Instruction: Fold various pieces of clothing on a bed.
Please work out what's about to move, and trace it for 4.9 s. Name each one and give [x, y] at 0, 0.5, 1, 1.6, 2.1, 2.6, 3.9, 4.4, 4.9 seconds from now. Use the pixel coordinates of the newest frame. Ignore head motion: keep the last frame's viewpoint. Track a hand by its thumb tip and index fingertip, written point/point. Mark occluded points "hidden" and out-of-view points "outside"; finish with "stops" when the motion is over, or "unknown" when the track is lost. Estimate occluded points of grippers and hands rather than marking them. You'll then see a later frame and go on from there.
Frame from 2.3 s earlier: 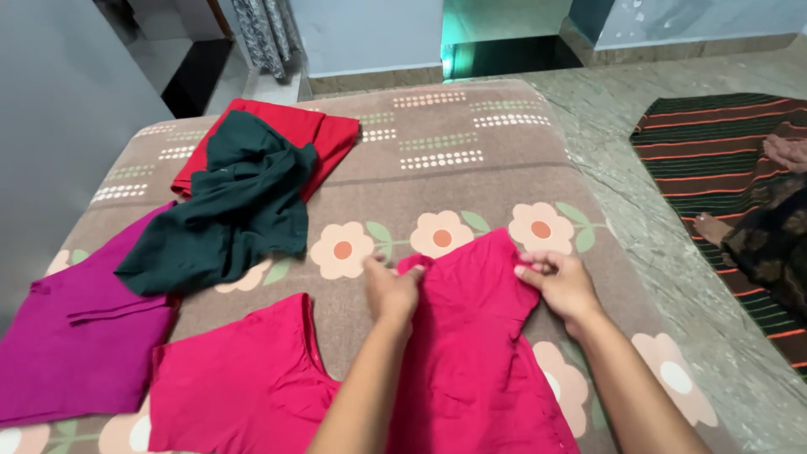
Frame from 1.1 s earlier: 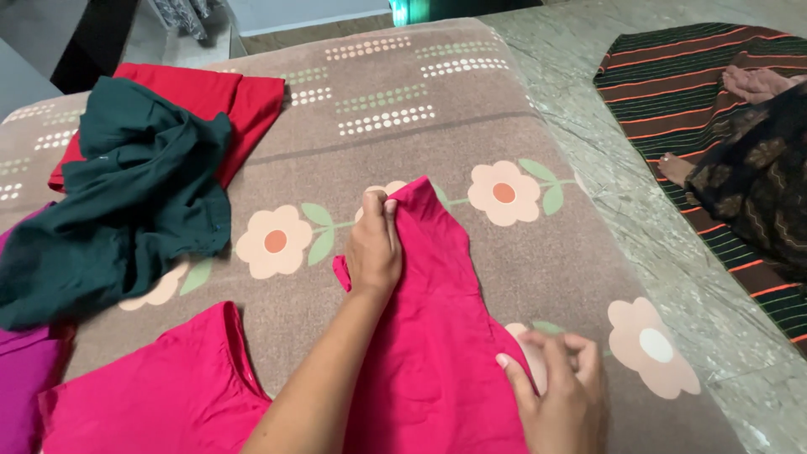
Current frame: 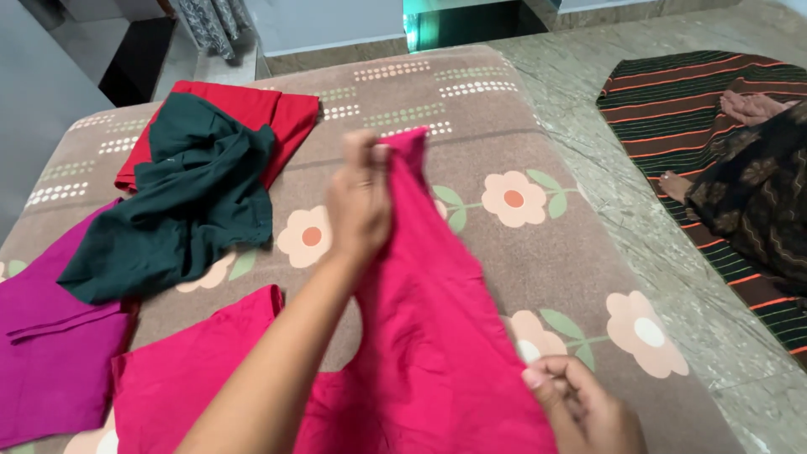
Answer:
bright pink blouse: [391, 359] [419, 372] [424, 398] [407, 401] [407, 401] [391, 408] [417, 373] [419, 350] [422, 353]
left hand: [377, 147]/[375, 139] [454, 185]/[443, 173] [498, 299]/[499, 248] [403, 373]/[373, 338] [404, 387]/[372, 329] [550, 373]/[541, 326] [417, 309]/[380, 296] [415, 252]/[402, 255] [411, 248]/[418, 249]
right hand: [528, 379]/[531, 366] [559, 358]/[574, 362] [579, 397]/[587, 387] [582, 416]/[589, 399] [587, 451]/[583, 430] outside/[578, 437] [468, 381]/[483, 319] [462, 211]/[458, 205] [505, 235]/[497, 225]

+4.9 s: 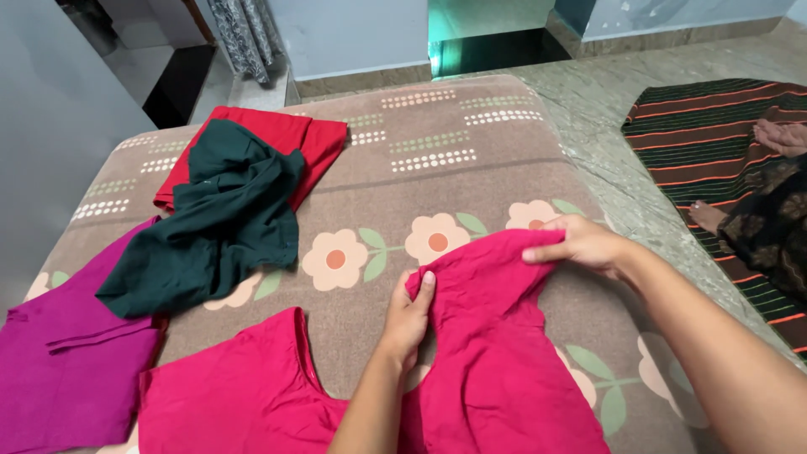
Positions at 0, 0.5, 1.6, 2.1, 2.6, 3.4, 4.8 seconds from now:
bright pink blouse: [441, 385] [438, 393] [402, 433] [432, 422] [427, 428] [433, 428] [446, 390]
left hand: [431, 275]/[438, 275] [431, 280]/[437, 279] [492, 371]/[466, 365] [442, 291]/[433, 287] [445, 278]/[432, 251] [423, 274]/[418, 268] [430, 267]/[414, 249]
right hand: [528, 265]/[519, 253] [535, 219]/[533, 219] [580, 339]/[541, 336] [563, 359]/[541, 351] unknown

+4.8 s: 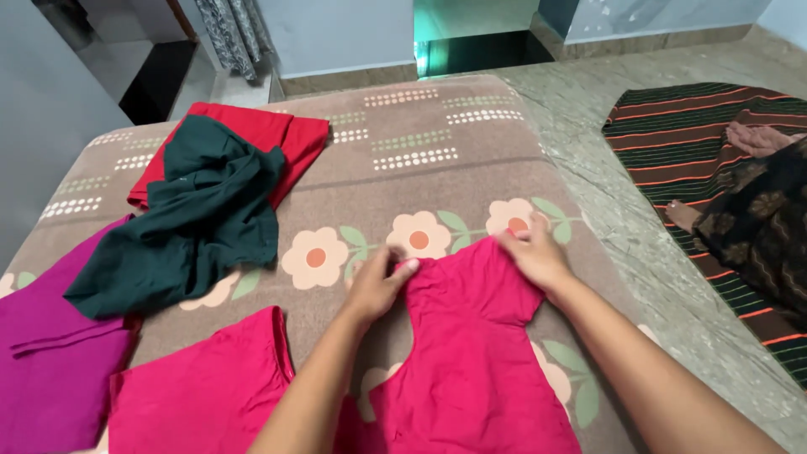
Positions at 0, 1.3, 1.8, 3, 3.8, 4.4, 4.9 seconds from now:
bright pink blouse: [422, 385] [415, 389] [446, 387] [322, 422] [281, 431] outside [252, 452]
left hand: [407, 264]/[391, 246] [408, 263]/[398, 262] [438, 299]/[436, 264] [279, 341]/[291, 334] [152, 367]/[182, 354] [137, 414]/[124, 402] [107, 404]/[101, 395]
right hand: [504, 235]/[531, 218] [505, 221]/[516, 216] [487, 274]/[488, 247] outside/[327, 411] outside [287, 438]/[299, 388] [236, 343]/[239, 320]

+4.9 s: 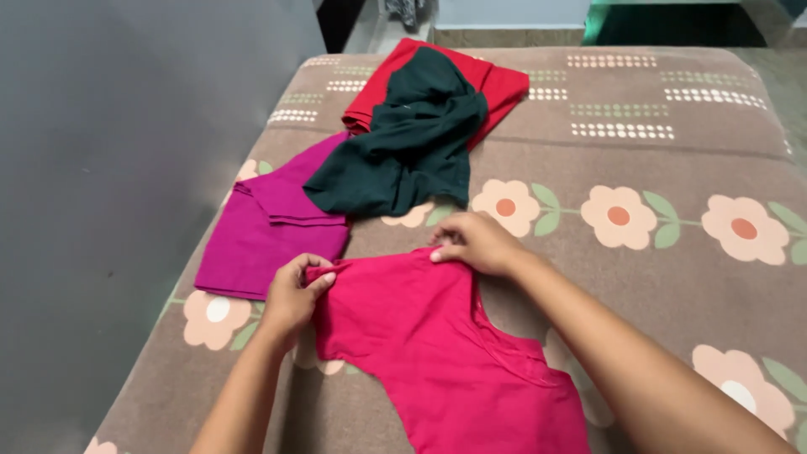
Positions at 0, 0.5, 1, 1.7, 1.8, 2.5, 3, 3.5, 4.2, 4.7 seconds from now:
bright pink blouse: [435, 353] [461, 374] [465, 371] [458, 365] [458, 358] [461, 373] [446, 373] [457, 356] [572, 410] [564, 386]
left hand: [335, 277]/[330, 269] [472, 315]/[474, 270] [445, 278]/[419, 267] [453, 253]/[438, 231] [459, 246]/[441, 232] [433, 415]/[437, 353] outside outside/[517, 438] [446, 350]/[422, 330] [448, 328]/[433, 316]
right hand: [436, 260]/[438, 242] [547, 427]/[531, 373] [544, 446]/[537, 410] [527, 380]/[518, 349] [532, 384]/[530, 339] outside/[517, 453] outside [570, 427]/[550, 405] [564, 316]/[553, 291] [528, 272]/[531, 267]

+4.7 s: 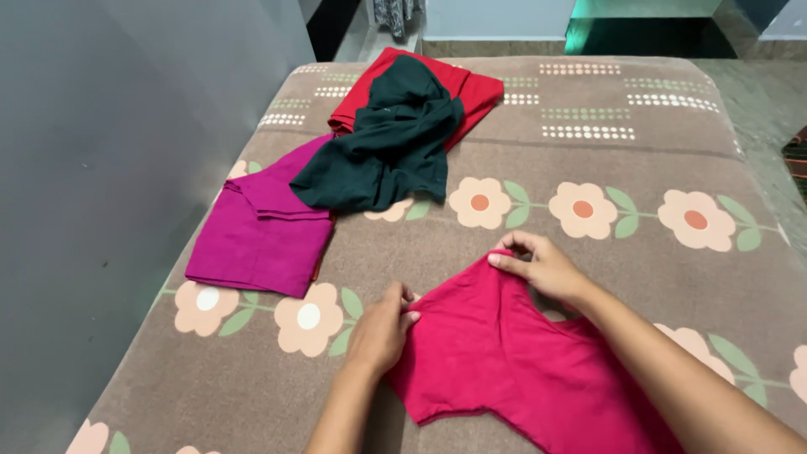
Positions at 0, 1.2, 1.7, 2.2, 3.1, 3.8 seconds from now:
bright pink blouse: [523, 366] [540, 381] [537, 368] [536, 373] [536, 382] [540, 380]
left hand: [417, 314]/[403, 303] [480, 349]/[443, 304] [496, 364]/[436, 306] [408, 320]/[385, 302] [485, 335]/[466, 296] [501, 334]/[486, 294]
right hand: [492, 261]/[496, 258] [538, 322]/[556, 317] [485, 290]/[485, 247] [490, 277]/[487, 250] [619, 383]/[615, 331] [533, 331]/[523, 307]

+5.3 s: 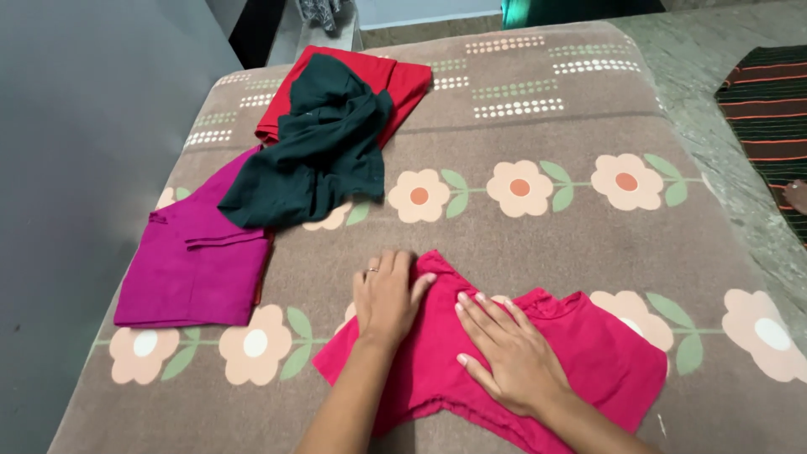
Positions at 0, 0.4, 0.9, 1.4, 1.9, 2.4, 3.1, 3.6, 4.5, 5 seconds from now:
left hand: [426, 270]/[408, 255] [430, 251]/[412, 251] [429, 253]/[411, 251] [411, 301]/[399, 261] [436, 304]/[430, 263] [389, 363]/[359, 325] [382, 323]/[352, 290] [502, 358]/[447, 298] [516, 358]/[466, 304] [570, 391]/[507, 315]
right hand: [460, 357]/[461, 303] [460, 357]/[460, 303] [461, 357]/[463, 305] [461, 357]/[460, 306] [462, 357]/[460, 306] [464, 361]/[460, 309] [469, 362]/[461, 314] [627, 367]/[622, 313] outside/[586, 450] [613, 315]/[617, 264]

